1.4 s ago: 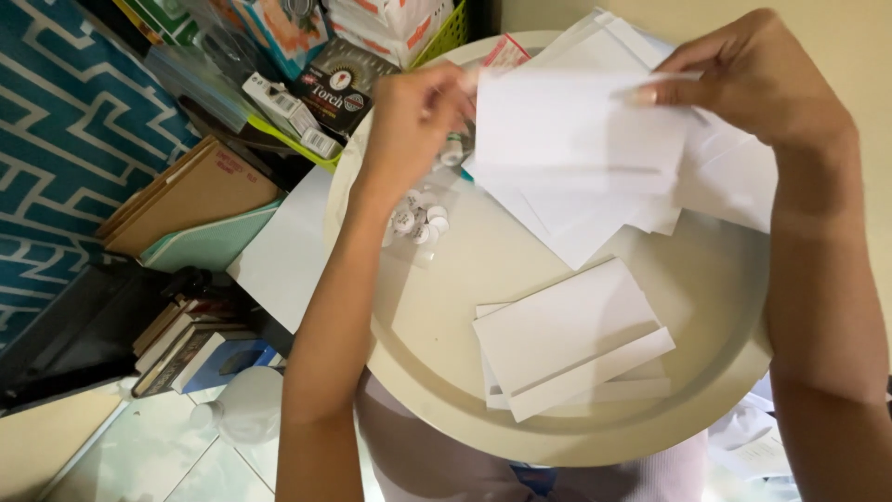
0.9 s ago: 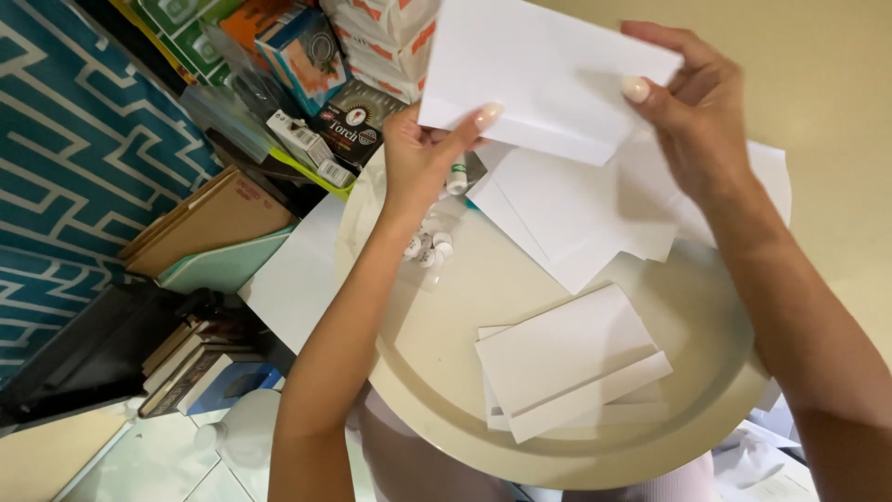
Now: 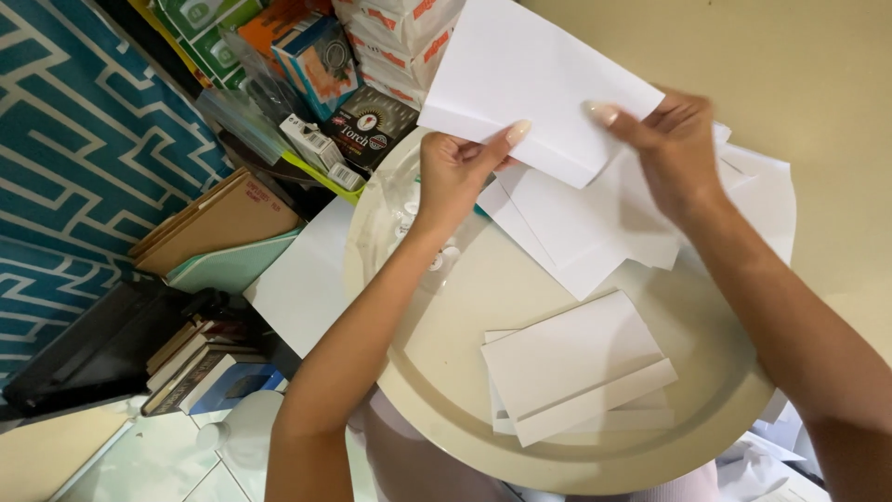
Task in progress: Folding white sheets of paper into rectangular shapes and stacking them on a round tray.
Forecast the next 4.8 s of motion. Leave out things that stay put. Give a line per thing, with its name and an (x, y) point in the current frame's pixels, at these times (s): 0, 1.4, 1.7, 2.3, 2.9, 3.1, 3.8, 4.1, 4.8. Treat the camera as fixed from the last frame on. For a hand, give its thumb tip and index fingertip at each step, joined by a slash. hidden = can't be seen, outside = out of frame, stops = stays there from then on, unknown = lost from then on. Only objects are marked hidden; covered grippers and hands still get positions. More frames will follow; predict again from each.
white paper sheet: (537, 91) (541, 335) stops
white paper sheet: (592, 216) (592, 216) (592, 216) (592, 216) (598, 173) (599, 168) (607, 90) (592, 69) (547, 118)
left hand: (519, 136)/(495, 174) (565, 216)/(569, 147) (575, 244)/(579, 164) (574, 241)/(573, 164) (576, 241)/(573, 166) (577, 241)/(572, 166) (492, 118)/(459, 64) (453, 123)/(443, 82) (532, 154)/(491, 76)
right hand: (593, 111)/(595, 106) (636, 132)/(636, 136) (653, 118)/(661, 123) (654, 103)/(669, 76) (651, 129)/(662, 117) (651, 127)/(667, 107) (701, 47)/(715, 45) (720, 47)/(729, 44) (618, 99)/(607, 99)

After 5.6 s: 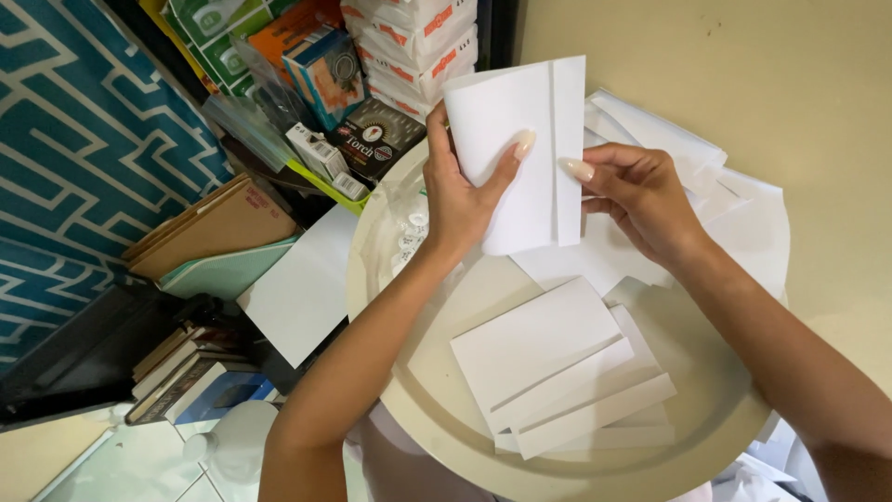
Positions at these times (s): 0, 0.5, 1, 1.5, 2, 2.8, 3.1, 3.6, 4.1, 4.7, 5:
white paper sheet: (519, 153) (526, 165) (535, 155) (534, 155) (534, 159) (527, 184) (526, 200) (523, 204) (523, 197) stops
left hand: (522, 148)/(458, 97) (538, 161)/(461, 97) (536, 163)/(509, 140) (536, 156)/(513, 137) (537, 163)/(509, 136) (542, 161)/(500, 101) (524, 154)/(493, 97) (518, 144)/(508, 117) (518, 140)/(507, 114) (516, 136)/(499, 108) (512, 138)/(500, 121)
right hand: (576, 169)/(563, 162) (561, 178)/(556, 174) (574, 168)/(568, 161) (576, 177)/(567, 163) (569, 182)/(562, 171) (565, 187)/(558, 184) (561, 197)/(560, 208) (562, 203)/(556, 198) (559, 196)/(554, 194) stops

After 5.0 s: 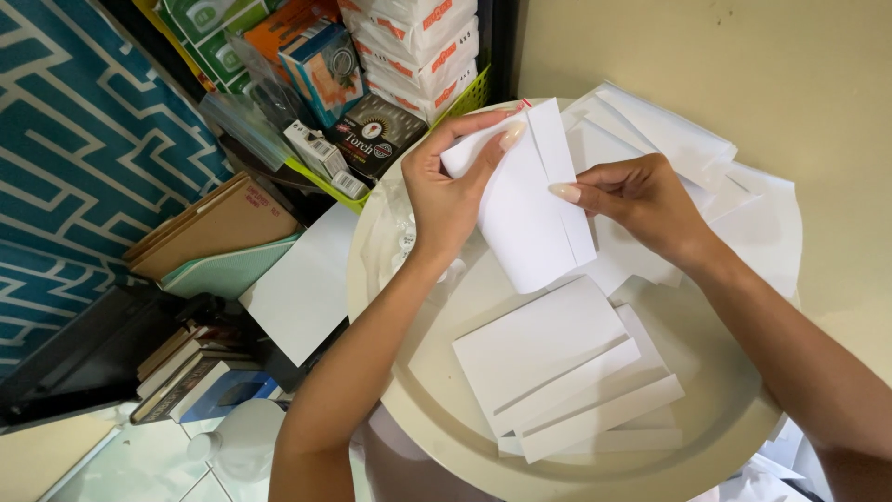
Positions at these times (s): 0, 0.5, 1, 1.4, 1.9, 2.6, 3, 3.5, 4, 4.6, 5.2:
white paper sheet: (524, 195) (521, 198) (561, 140) (545, 152) (558, 146) (548, 147) (573, 134) (555, 141) (554, 142) (567, 135) (565, 142)
left hand: (516, 135)/(504, 117) (513, 132)/(504, 117) (557, 172)/(535, 136) (552, 174)/(528, 181) (562, 182)/(539, 175) (551, 170)/(536, 174) (558, 166)/(545, 158) (562, 180)/(542, 180) (560, 178)/(540, 179) (534, 167)/(530, 167) (525, 159)/(519, 159)
right hand: (563, 194)/(557, 193) (557, 199)/(552, 197) (593, 153)/(588, 158) (578, 162)/(576, 162) (583, 160)/(585, 166) (584, 165)/(588, 169) (603, 147)/(604, 158) (589, 152)/(588, 162) (585, 153)/(587, 164) (597, 141)/(600, 157) (596, 149)/(598, 159)

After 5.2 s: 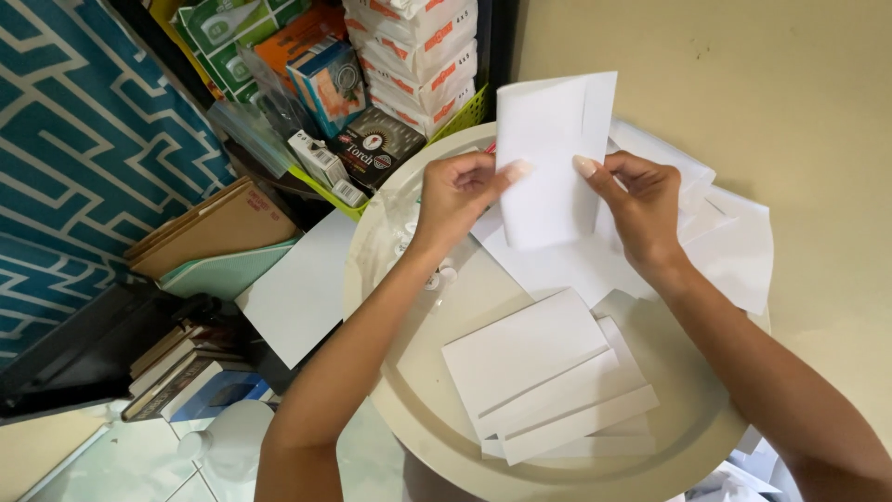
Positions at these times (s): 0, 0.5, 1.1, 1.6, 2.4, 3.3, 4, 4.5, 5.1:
white paper sheet: (552, 159) (553, 158) (547, 171) (539, 176) (535, 180) (562, 152) (578, 139) (586, 132) (557, 148)
left hand: (515, 173)/(510, 173) (514, 172)/(507, 169) (505, 161)/(496, 157) (498, 158)/(488, 148) (465, 142)/(470, 140) (519, 183)/(518, 191) (536, 191)/(528, 194) (534, 205)/(520, 210) (518, 179)/(513, 189)
right hand: (580, 166)/(582, 175) (581, 164)/(583, 172) (577, 168)/(580, 175) (570, 176)/(572, 183) (571, 176)/(576, 184) (589, 157)/(595, 173) (603, 146)/(605, 161) (611, 139)/(614, 153) (586, 157)/(595, 171)

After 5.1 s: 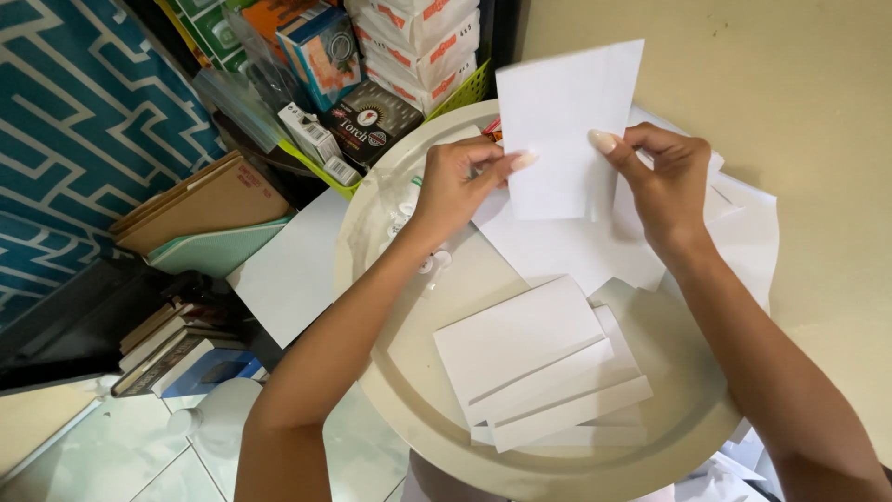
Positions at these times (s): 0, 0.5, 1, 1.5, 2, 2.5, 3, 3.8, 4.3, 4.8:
white paper sheet: (564, 130) (587, 122) (612, 98) (576, 174) (553, 335) stops
white paper sheet: (569, 244) (569, 244) (569, 244) (569, 244) (569, 244) (596, 207) (638, 90) (578, 157) (509, 164) (513, 160)
left hand: (521, 162)/(516, 173) (524, 168)/(521, 186) (530, 170)/(506, 199) (483, 173)/(497, 174) (526, 219)/(507, 176) (521, 227)/(505, 181) (477, 128)/(471, 103) (556, 206)/(529, 120) (539, 169)/(473, 88) (548, 163)/(478, 88)
right hand: (595, 141)/(603, 156) (613, 131)/(620, 146) (637, 113)/(645, 145) (632, 159)/(630, 140) (613, 174)/(608, 155) (631, 171)/(639, 164) (737, 75)/(727, 83) (644, 118)/(632, 123) (568, 168)/(556, 173) (561, 174)/(550, 174)

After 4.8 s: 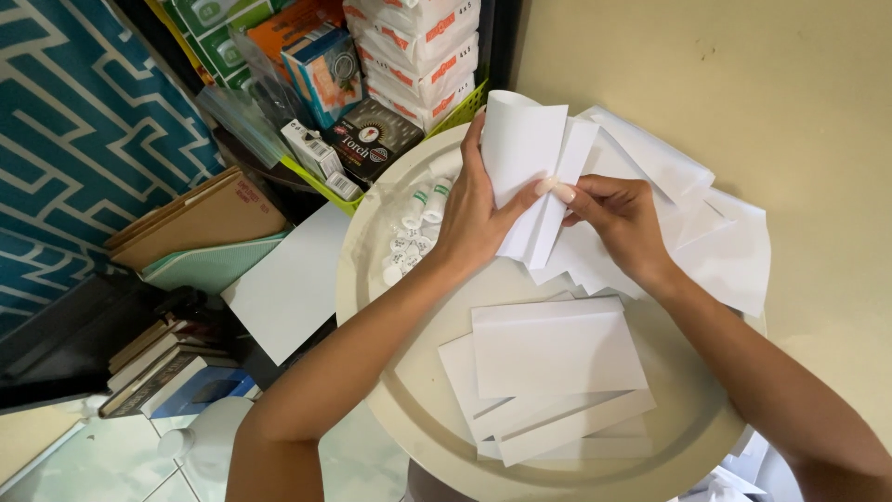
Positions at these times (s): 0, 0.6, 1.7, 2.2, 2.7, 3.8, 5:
white paper sheet: (532, 177) (545, 175) (544, 193) (534, 218) (538, 225) (532, 225) (573, 168)
left hand: (549, 181)/(480, 110) (536, 197)/(499, 108) (559, 218)/(519, 128) (527, 173)/(519, 128) (518, 162)/(523, 140) (520, 164)/(526, 146) (552, 213)/(539, 174)
right hand: (559, 191)/(549, 191) (578, 177)/(573, 188) (582, 192)/(577, 201) (575, 203)/(570, 215) (573, 203)/(569, 217) (569, 204)/(564, 217) (610, 157)/(606, 185)

